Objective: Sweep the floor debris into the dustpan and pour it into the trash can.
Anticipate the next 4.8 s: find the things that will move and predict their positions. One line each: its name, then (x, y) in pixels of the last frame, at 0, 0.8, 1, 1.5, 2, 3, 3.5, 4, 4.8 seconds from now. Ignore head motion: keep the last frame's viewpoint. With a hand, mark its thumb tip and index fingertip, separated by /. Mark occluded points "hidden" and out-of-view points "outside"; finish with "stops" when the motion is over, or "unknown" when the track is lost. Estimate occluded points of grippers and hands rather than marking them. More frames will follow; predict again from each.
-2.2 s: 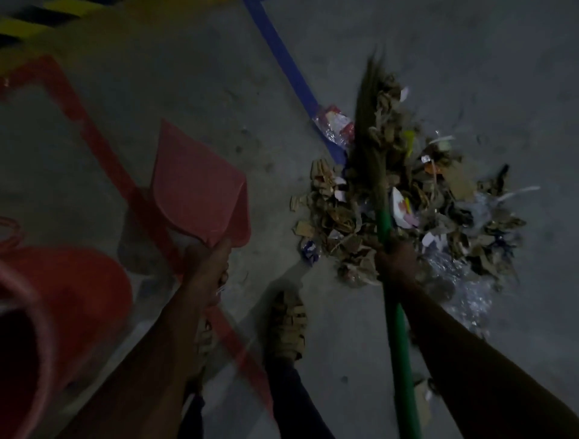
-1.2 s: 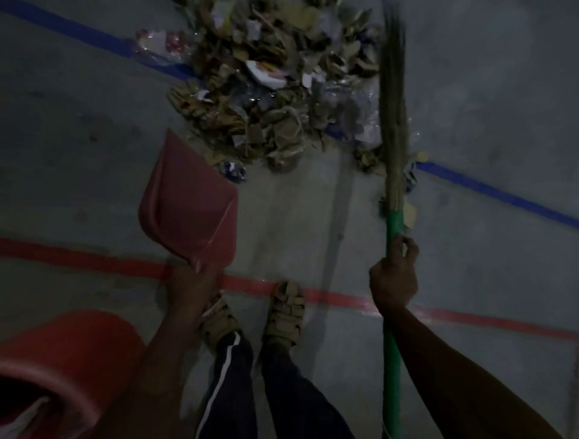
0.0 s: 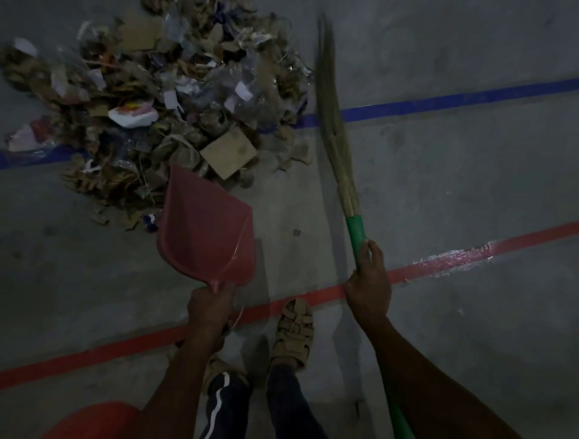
red plastic dustpan: (208, 231) (174, 240) (153, 209) (179, 111) (202, 20) outside outside (146, 23) (174, 88)
grass broom with green handle: (355, 222) (324, 169) (347, 145) (364, 99) (329, 66) outside (269, 1) (278, 49) (301, 78)
pile of cardboard and plastic scraps: (172, 109) (172, 109) (172, 109) (172, 109) (155, 78) (143, 13) (143, 13) (156, 35) (160, 70)
left hand: (232, 277)/(232, 298) (203, 287)/(201, 308) (187, 262)/(183, 286) (208, 171)/(200, 177) (237, 76)/(239, 90) (200, 45)/(203, 60) (185, 43)/(187, 51) (188, 65)/(188, 71) (216, 135)/(220, 140)
right hand: (359, 276)/(362, 244) (331, 231)/(337, 192) (357, 213)/(361, 171) (352, 145)/(372, 122) (349, 110)/(346, 88) outside (287, 38)/(283, 20) (299, 92)/(291, 63) (321, 122)/(318, 93)

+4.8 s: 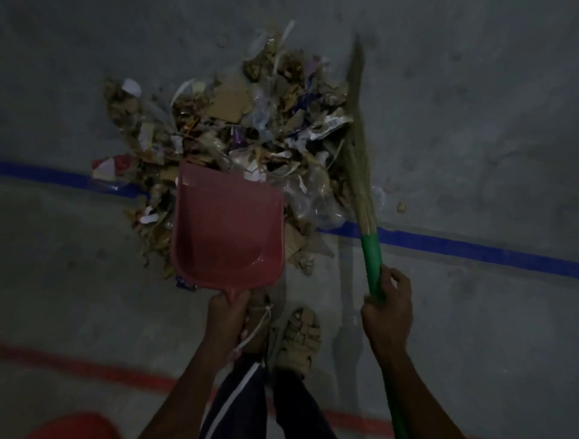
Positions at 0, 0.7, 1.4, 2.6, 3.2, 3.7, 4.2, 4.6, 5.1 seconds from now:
red plastic dustpan: (229, 231) (244, 352) (271, 349) (250, 322) (251, 313) (252, 298) (253, 299) (254, 303) (254, 305)
grass broom with green handle: (370, 241) (297, 294) (294, 261) (270, 239) (305, 254) (328, 231) (313, 253) (330, 239) (331, 253)
pile of cardboard and plastic scraps: (240, 149) (250, 159) (250, 159) (250, 159) (243, 161) (241, 164) (244, 171) (243, 173) (243, 183)
clear crumpled plastic sheet: (312, 195) (312, 195) (312, 195) (312, 195) (312, 195) (312, 195) (326, 219) (342, 220) (327, 228)
flat cardboard piece: (293, 241) (293, 241) (293, 241) (293, 241) (293, 241) (293, 241) (287, 264) (287, 285) (287, 285)
white food container: (192, 188) (192, 188) (192, 188) (192, 188) (192, 188) (192, 188) (194, 283) (224, 394) (224, 394)
left hand: (251, 291)/(249, 312) (258, 414)/(254, 434) (294, 387)/(295, 401) (251, 346)/(248, 359) (248, 340)/(245, 345) (247, 322)/(246, 328) (254, 315)/(252, 323) (256, 319)/(253, 327) (254, 318)/(254, 330)
right hand: (371, 302)/(381, 268) (328, 341)/(324, 301) (311, 283)/(316, 266) (293, 254)/(282, 233) (321, 273)/(311, 253) (337, 248)/(336, 225) (334, 265)/(324, 254) (342, 254)/(335, 238) (351, 267)/(339, 255)

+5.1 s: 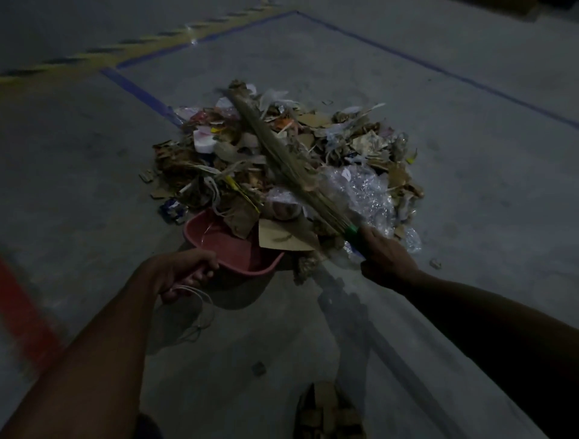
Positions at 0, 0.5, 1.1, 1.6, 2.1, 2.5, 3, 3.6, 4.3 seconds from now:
red plastic dustpan: (231, 246) (230, 247) (227, 250) (223, 253) (222, 253) (216, 245) (173, 196) outside hidden
grass broom with green handle: (351, 233) (344, 233) (346, 222) (310, 245) (314, 257) (314, 250) (270, 186) (212, 184) hidden
pile of cardboard and plastic scraps: (285, 167) (285, 168) (289, 170) (295, 165) (298, 170) (301, 162) (302, 169) stops
clear crumpled plastic sheet: (362, 195) (367, 205) (352, 192) (310, 216) (316, 221) (312, 216) (266, 159) (161, 101) hidden
flat cardboard piece: (286, 235) (286, 235) (286, 235) (256, 251) (261, 253) (252, 250) (209, 201) (42, 231) hidden
left hand: (217, 269)/(209, 276) (216, 270)/(207, 278) (215, 271)/(206, 280) (213, 270)/(203, 278) (214, 272)/(204, 280) (212, 263)/(204, 270) (175, 218)/(162, 225) outside unknown
right hand: (366, 265)/(359, 240) (351, 265)/(350, 234) (351, 254)/(350, 225) (326, 266)/(318, 246) (329, 289)/(324, 254) (332, 274)/(321, 242) (296, 216)/(277, 183) (287, 234)/(214, 170) unknown

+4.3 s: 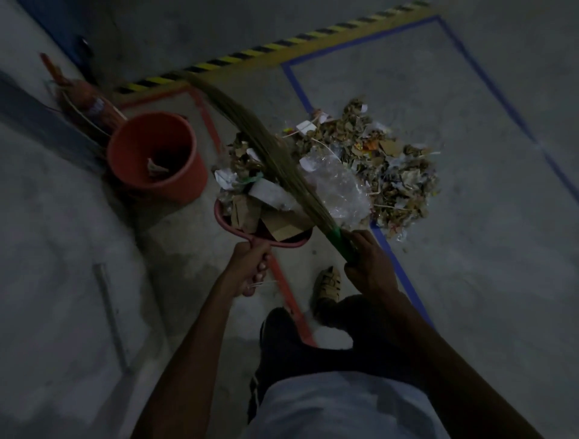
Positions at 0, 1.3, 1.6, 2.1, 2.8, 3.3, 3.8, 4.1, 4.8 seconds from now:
red plastic dustpan: (262, 215) (151, 145) (85, 120) (86, 115) (115, 133) (120, 146) (116, 140) (120, 145) (151, 159)
grass broom with green handle: (337, 238) (244, 135) (181, 119) (165, 111) (165, 117) (166, 119) (177, 126) (191, 132) (233, 145)
clear crumpled plastic sheet: (335, 186) (210, 75) (131, 54) (116, 58) (128, 84) (130, 85) (143, 88) stops
flat cardboard piece: (285, 224) (187, 154) (126, 131) (119, 122) (134, 134) (146, 138) (138, 123) hidden hidden
left hand: (268, 247)/(266, 259) (174, 186)/(171, 193) (106, 159)/(96, 165) (108, 147)/(100, 147) (131, 151)/(125, 149) (138, 159)/(134, 157) (137, 163)/(128, 156) (141, 166)/(134, 163) (167, 182)/(164, 184)
right hand: (347, 265)/(342, 231) (273, 158)/(250, 125) (204, 145)/(187, 112) (184, 128)/(169, 107) (183, 126)/(166, 113) (184, 129)/(166, 115) (194, 138)/(178, 123) (206, 143)/(193, 127) (237, 163)/(236, 143)

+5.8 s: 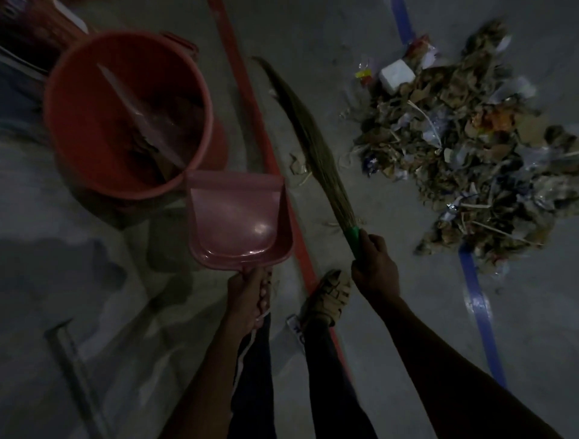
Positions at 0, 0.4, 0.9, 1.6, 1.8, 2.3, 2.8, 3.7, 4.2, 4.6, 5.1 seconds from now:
red plastic dustpan: (238, 222) (252, 234) (271, 217) (235, 218) (235, 224) (264, 224) (282, 222) (275, 258) (243, 310) (250, 356) (248, 405)
grass broom with green handle: (351, 235) (345, 236) (391, 234) (330, 175) (375, 185) (445, 220) (388, 240) (393, 285) (415, 332) (384, 366) (390, 378)
pile of cardboard and plastic scraps: (470, 145) (470, 145) (470, 145) (470, 145) (470, 145) (492, 157) (484, 152) stops
white food container: (396, 76) (396, 76) (396, 76) (396, 76) (396, 76) (445, 100) (341, 70) stops
left hand: (263, 270)/(264, 284) (279, 274)/(280, 283) (287, 260)/(287, 270) (250, 259)/(250, 274) (248, 267)/(250, 280) (276, 270)/(275, 280) (289, 267)/(283, 279) (282, 306)/(281, 318) (250, 358)/(249, 378) (277, 388)/(277, 408) (287, 422)/outside
right hand: (355, 269)/(361, 234) (353, 259)/(354, 231) (388, 255)/(399, 233) (329, 186)/(334, 177) (370, 194)/(375, 192) (435, 228)/(442, 228) (386, 254)/(395, 240) (391, 305)/(401, 284) (409, 348)/(420, 338) (384, 386)/(390, 368) (393, 401)/(395, 385)

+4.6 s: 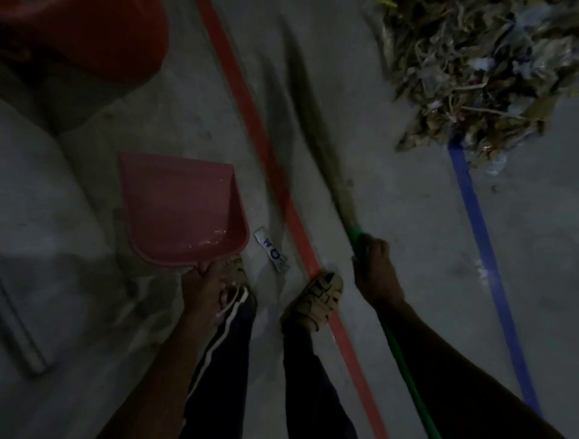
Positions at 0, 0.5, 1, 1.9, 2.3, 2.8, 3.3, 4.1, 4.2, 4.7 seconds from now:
red plastic dustpan: (183, 211) (189, 279) (173, 289) (205, 285) (270, 258) (323, 200) (351, 145) outside outside outside
grass broom with green handle: (356, 235) (367, 260) (341, 281) (403, 232) (406, 255) (490, 244) (504, 268) (440, 66) (422, 21) outside
pile of cardboard and plastic scraps: (479, 68) (479, 68) (479, 68) (469, 135) (464, 49) stops
white wrapper with blue letters: (271, 250) (271, 250) (267, 218) (362, 144) (407, 109) stops
left hand: (223, 256)/(221, 274) (242, 304)/(241, 324) (225, 309)/(225, 329) (247, 318)/(247, 336) (294, 303)/(292, 317) (332, 255)/(330, 272) (352, 203)/(346, 218) (294, 69)/(286, 81) (281, 38)/(275, 49) outside
right hand: (355, 257)/(363, 237) (371, 284)/(372, 268) (355, 297)/(346, 282) (395, 250)/(404, 242) (407, 275)/(412, 260) (468, 267)/(488, 255) (480, 280)/(494, 279) (419, 82)/(448, 80) (403, 38)/(424, 38) outside

